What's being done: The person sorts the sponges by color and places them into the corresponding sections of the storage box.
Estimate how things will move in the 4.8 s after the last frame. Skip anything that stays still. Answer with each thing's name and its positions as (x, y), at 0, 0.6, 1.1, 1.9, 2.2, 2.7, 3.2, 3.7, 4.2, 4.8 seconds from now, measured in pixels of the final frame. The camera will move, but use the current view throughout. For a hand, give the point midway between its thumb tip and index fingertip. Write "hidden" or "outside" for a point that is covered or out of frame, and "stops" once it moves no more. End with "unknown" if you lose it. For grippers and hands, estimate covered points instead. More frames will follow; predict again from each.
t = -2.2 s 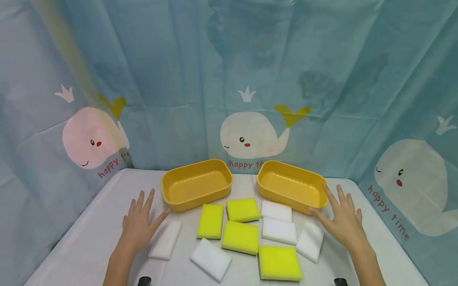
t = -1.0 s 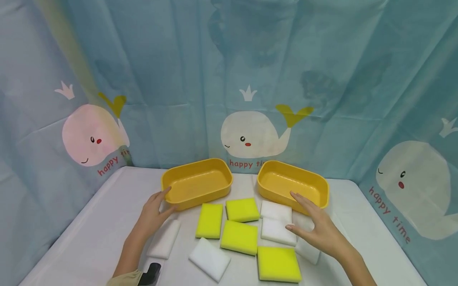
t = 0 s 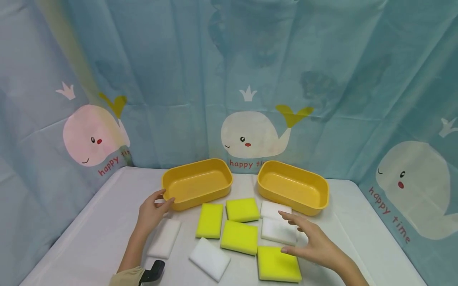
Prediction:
yellow scouring sponge: (279, 264) (279, 264) (279, 265) (283, 265) (283, 261) (275, 249) (262, 229) (250, 219) (238, 210) (231, 202)
right hand: (276, 232) (270, 252) (269, 266) (272, 266) (272, 261) (265, 249) (254, 228) (242, 217) (231, 209) (224, 199)

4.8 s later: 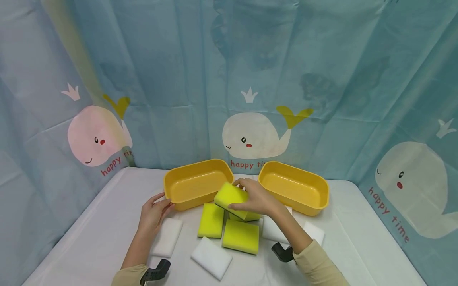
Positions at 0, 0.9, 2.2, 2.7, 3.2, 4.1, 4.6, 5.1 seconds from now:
yellow scouring sponge: (233, 201) (228, 189) (219, 176) (217, 175) (216, 174) (212, 180) stops
right hand: (226, 198) (223, 185) (214, 174) (212, 172) (211, 172) (211, 169) (213, 174) (213, 183)

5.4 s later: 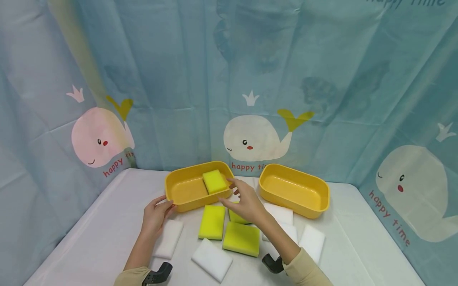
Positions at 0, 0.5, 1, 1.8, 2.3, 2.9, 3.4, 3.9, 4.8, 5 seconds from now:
yellow scouring sponge: (241, 239) (241, 239) (241, 239) (241, 239) (241, 239) (241, 240) (241, 240) (240, 238) (238, 233) (237, 230)
right hand: (218, 190) (224, 201) (228, 212) (231, 226) (230, 233) (232, 241) (231, 241) (232, 239) (230, 231) (229, 228)

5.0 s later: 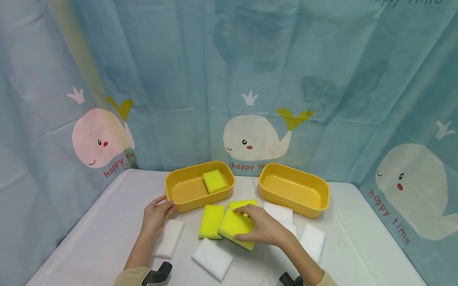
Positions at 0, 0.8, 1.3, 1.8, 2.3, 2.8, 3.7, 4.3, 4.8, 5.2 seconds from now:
yellow scouring sponge: (237, 229) (226, 213) (222, 208) (217, 204) (214, 199) (211, 193) (203, 187) (198, 184) (195, 181) (192, 181)
right hand: (229, 227) (219, 210) (215, 203) (212, 199) (208, 194) (204, 188) (195, 182) (191, 181) (189, 179) (185, 180)

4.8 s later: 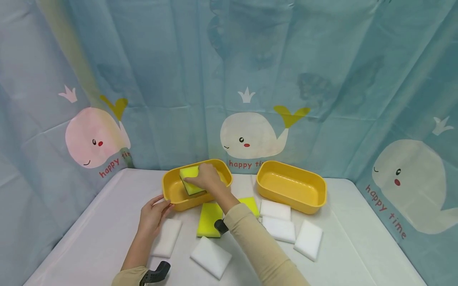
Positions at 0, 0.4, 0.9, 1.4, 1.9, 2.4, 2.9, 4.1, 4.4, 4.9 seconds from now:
yellow scouring sponge: (192, 180) (189, 180) (187, 189) stops
right hand: (186, 178) (182, 180) (179, 180) (181, 177) (183, 178) (190, 180) (196, 184) (218, 190) (222, 190) (227, 191)

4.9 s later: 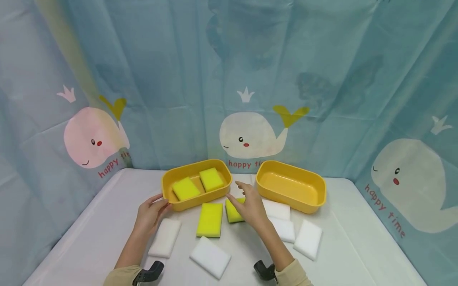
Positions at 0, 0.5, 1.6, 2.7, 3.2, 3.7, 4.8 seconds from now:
yellow scouring sponge: (236, 211) (236, 211) (241, 210) (243, 203) (243, 202) (244, 198) (233, 189)
right hand: (227, 191) (228, 198) (233, 211) (237, 203) (237, 201) (238, 197) (228, 189)

